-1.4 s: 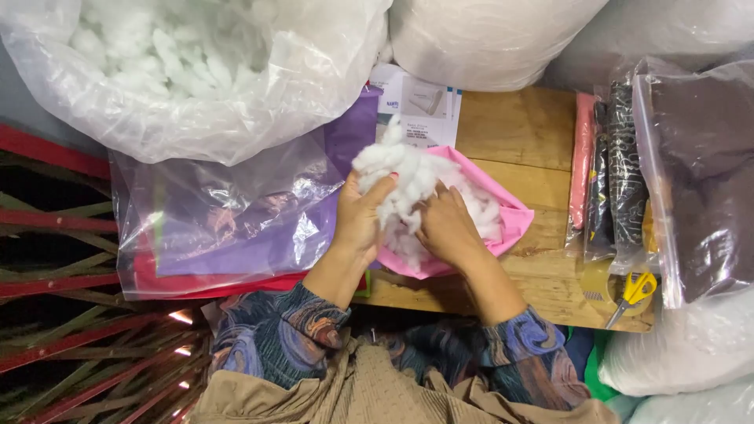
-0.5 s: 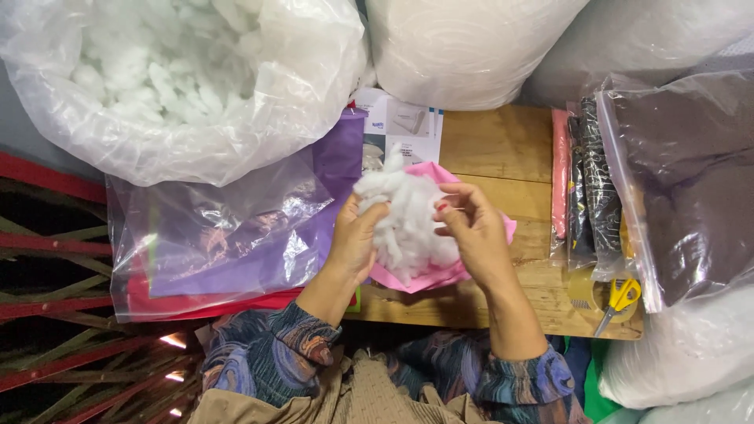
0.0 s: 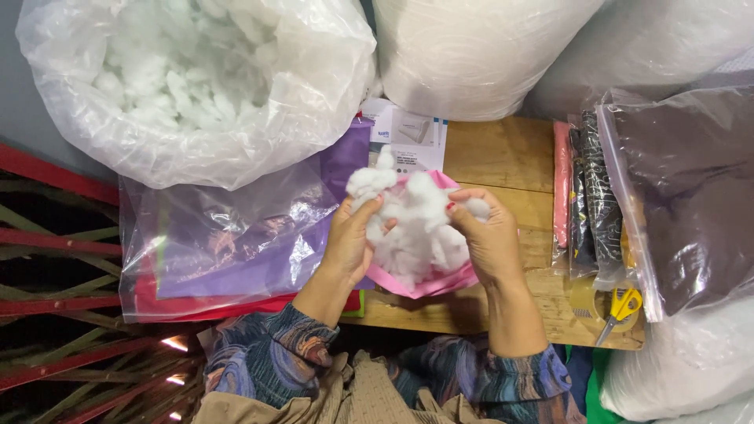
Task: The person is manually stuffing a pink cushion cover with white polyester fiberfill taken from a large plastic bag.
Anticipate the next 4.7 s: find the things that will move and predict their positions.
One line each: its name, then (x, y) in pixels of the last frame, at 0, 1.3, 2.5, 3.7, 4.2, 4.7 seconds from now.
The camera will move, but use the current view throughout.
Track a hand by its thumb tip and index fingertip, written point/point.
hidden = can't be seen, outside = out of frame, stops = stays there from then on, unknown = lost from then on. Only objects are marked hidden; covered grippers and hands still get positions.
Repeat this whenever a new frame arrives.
clump of white fiberfill: (412, 210) (402, 209) (392, 206) (420, 220) (409, 218) (409, 217)
left hand: (381, 198)/(376, 188) (387, 206)/(382, 195) (368, 204)/(355, 178) (417, 222)/(416, 213) (401, 221)/(402, 205) (405, 213)/(408, 205)
right hand: (446, 209)/(453, 195) (458, 227)/(448, 215) (479, 205)/(489, 196) (444, 255)/(442, 247) (433, 251)/(427, 234) (417, 241)/(425, 211)

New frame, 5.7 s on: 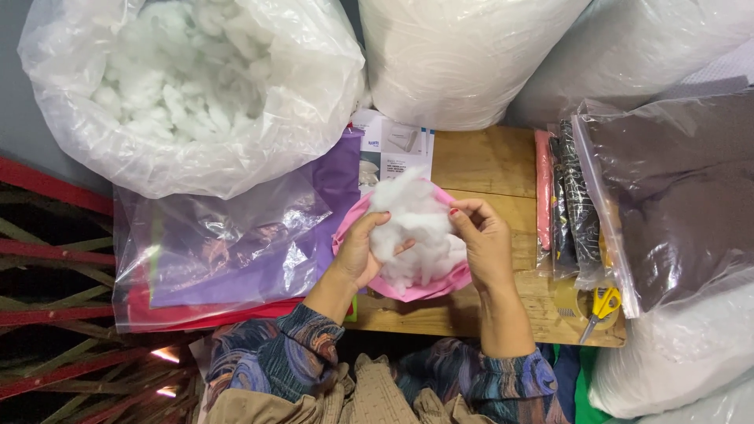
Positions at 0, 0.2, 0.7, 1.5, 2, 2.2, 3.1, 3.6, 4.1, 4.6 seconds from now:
clump of white fiberfill: (409, 220) (417, 220) (421, 222) (426, 245) (399, 211) (398, 212) (404, 212) (427, 221) (413, 230) (403, 228)
left hand: (393, 211)/(398, 201) (395, 218)/(398, 202) (418, 232)/(410, 209) (401, 244)/(419, 223) (366, 201)/(373, 197) (371, 204)/(379, 199) (380, 209)/(382, 200) (398, 226)/(397, 209) (405, 230)/(411, 194) (407, 227)/(396, 201)
right hand: (452, 211)/(454, 204) (471, 206)/(474, 195) (445, 214)/(447, 209) (444, 217)/(445, 205) (454, 226)/(460, 209) (457, 225)/(460, 205) (453, 217)/(455, 207) (502, 210)/(506, 201) (437, 226)/(439, 209) (428, 224)/(430, 213)

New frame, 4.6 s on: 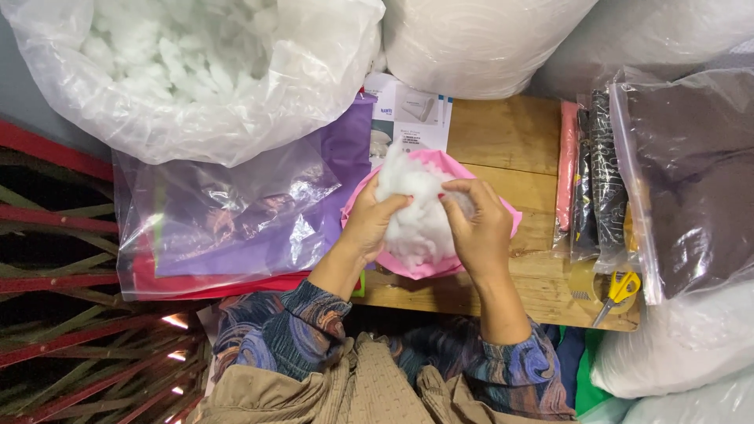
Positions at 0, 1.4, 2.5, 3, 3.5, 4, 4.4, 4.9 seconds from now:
clump of white fiberfill: (415, 203) (412, 194) (424, 216) (430, 212) (421, 213) (431, 205) (426, 203) (426, 197)
left hand: (419, 201)/(408, 173) (416, 187)/(398, 169) (401, 225)/(406, 202) (407, 206)/(411, 195) (422, 226)/(433, 195) (410, 205)/(409, 191) (404, 197)/(404, 193) (378, 170)/(384, 165)
right hand: (442, 199)/(445, 186) (453, 200)/(451, 198) (470, 238)/(460, 221) (462, 237)/(459, 224) (435, 211)/(437, 200) (478, 186)/(491, 172) (450, 199)/(459, 179) (529, 181)/(553, 170)

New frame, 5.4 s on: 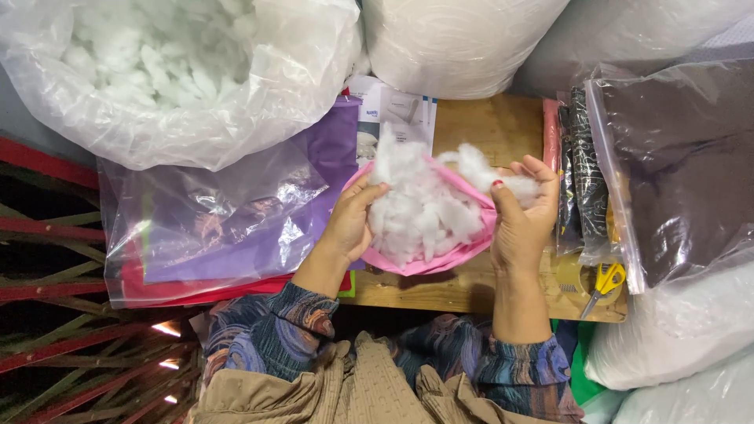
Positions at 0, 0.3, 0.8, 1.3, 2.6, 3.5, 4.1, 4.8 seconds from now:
clump of white fiberfill: (422, 196) (424, 204) (416, 212) (429, 206) (417, 215) stops
left hand: (382, 186)/(387, 170) (403, 207)/(406, 200) (413, 231)/(418, 217) (406, 223)/(411, 224) (382, 234)/(392, 222) (387, 253)/(394, 247) (375, 226)/(379, 216) (393, 191)/(404, 177)
right hand: (497, 182)/(533, 161) (441, 197)/(459, 167) (425, 206)/(427, 195) (472, 186)/(474, 180) (472, 201)/(473, 203) (438, 258)/(425, 241) (437, 234)/(435, 201) (440, 198)/(430, 185)

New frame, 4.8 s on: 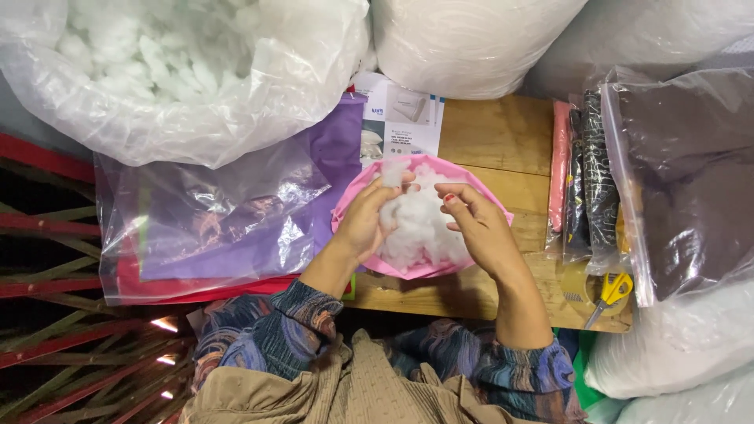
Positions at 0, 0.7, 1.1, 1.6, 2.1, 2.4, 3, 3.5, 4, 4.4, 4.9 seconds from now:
clump of white fiberfill: (417, 217) (423, 212) (415, 215) (419, 211) (411, 215) (408, 216) (408, 214) (412, 209) (410, 207) (407, 208) (386, 208)
left hand: (397, 193)/(409, 178) (394, 194)/(382, 168) (399, 211)/(391, 175) (387, 222)/(394, 214) (392, 240)/(391, 233) (378, 235)/(381, 230) (405, 255)/(404, 228) (410, 246)/(405, 226) (400, 259)/(409, 223) (416, 257)/(420, 225) (414, 234)/(413, 217)
right hand: (446, 202)/(436, 188) (458, 196)/(469, 187) (441, 209)/(436, 196) (407, 240)/(395, 222) (393, 199)/(389, 175) (391, 207)/(391, 184) (426, 253)/(415, 206) (437, 237)/(430, 195) (441, 246)/(430, 217) (452, 249)/(437, 215) (426, 219)/(422, 199)

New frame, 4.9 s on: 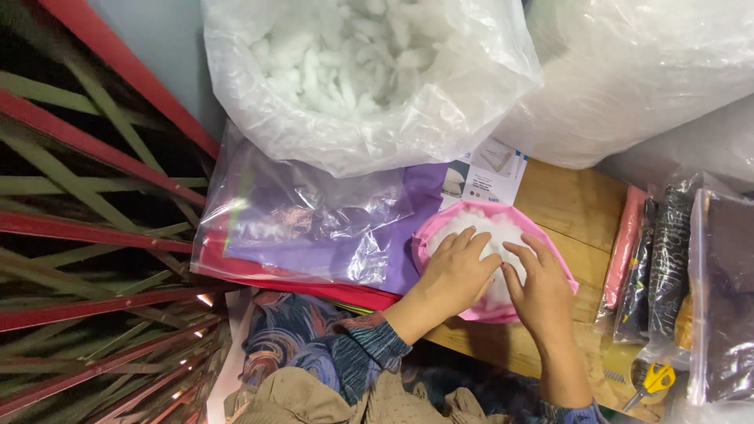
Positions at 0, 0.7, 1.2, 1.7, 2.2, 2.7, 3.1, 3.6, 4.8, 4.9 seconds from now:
clump of white fiberfill: (485, 250) hidden hidden (424, 234) stops
handful of white fiberfill: hidden hidden hidden (379, 35) (378, 73) (338, 56) (373, 73) (401, 49) (395, 79) (409, 61)
left hand: (489, 277)/(493, 260) (327, 100)/(306, 79) (298, 88)/(299, 94) (337, 91)/(335, 80) (328, 87)/(339, 70) (288, 88)/(305, 66) (323, 84)/(333, 67) (332, 86)/(352, 85) (364, 114)/(346, 77) (351, 111)/(330, 72)
right hand: (505, 266)/(505, 246) (351, 107)/(338, 80) (329, 74)/(329, 75) (401, 81)/(390, 49) (401, 56)/(384, 42) (347, 89)/(350, 34) (392, 81)/(382, 78) (437, 44)/(446, 34) (438, 89)/(419, 56) (460, 63)/(450, 39)

